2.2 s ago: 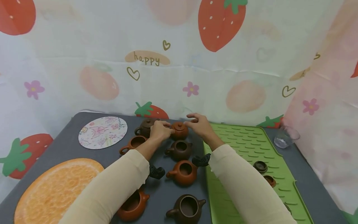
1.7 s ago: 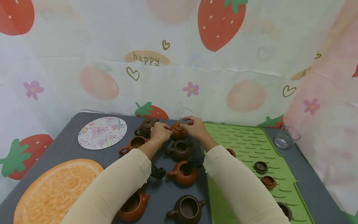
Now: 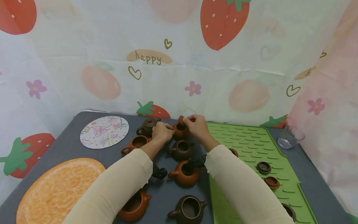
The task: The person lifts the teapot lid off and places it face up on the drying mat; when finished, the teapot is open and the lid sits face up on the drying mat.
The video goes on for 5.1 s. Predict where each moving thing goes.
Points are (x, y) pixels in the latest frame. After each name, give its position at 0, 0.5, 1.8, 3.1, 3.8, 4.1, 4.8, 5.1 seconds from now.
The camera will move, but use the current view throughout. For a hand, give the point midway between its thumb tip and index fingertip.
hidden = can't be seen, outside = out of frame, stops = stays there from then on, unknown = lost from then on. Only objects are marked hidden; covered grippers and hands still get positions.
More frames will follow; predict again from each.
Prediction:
small reddish-brown clay teapot lid: (182, 121) (186, 116) (218, 114) (248, 131) (253, 143) (253, 147) stops
right hand: (182, 120) (185, 118) (212, 113) (240, 128) (244, 140) (245, 144) (247, 144) (248, 138)

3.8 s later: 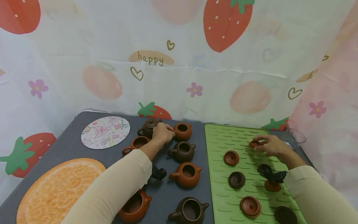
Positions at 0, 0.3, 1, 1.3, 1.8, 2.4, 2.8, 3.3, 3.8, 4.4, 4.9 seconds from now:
left hand: (174, 131) (174, 131) (173, 128) (170, 124) (161, 118) (149, 116) (145, 118) (143, 124) (144, 127) stops
right hand: (245, 142) (246, 146) (248, 146) (250, 140) (247, 131) (235, 124) (228, 118) (215, 113) (200, 109) (180, 108) (165, 112)

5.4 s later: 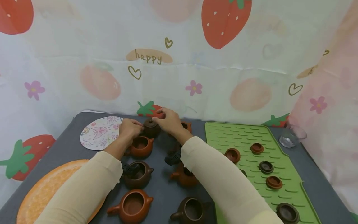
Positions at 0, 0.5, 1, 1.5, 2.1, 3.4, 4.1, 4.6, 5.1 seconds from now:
small dark brown clay teapot lid: (150, 123) (150, 123) (149, 121) (149, 117) (152, 114) (177, 110) (205, 111) (218, 117) (226, 128)
right hand: (154, 115) (149, 117) (149, 119) (153, 118) (153, 112) (174, 110) (199, 111) (212, 116) (219, 126)

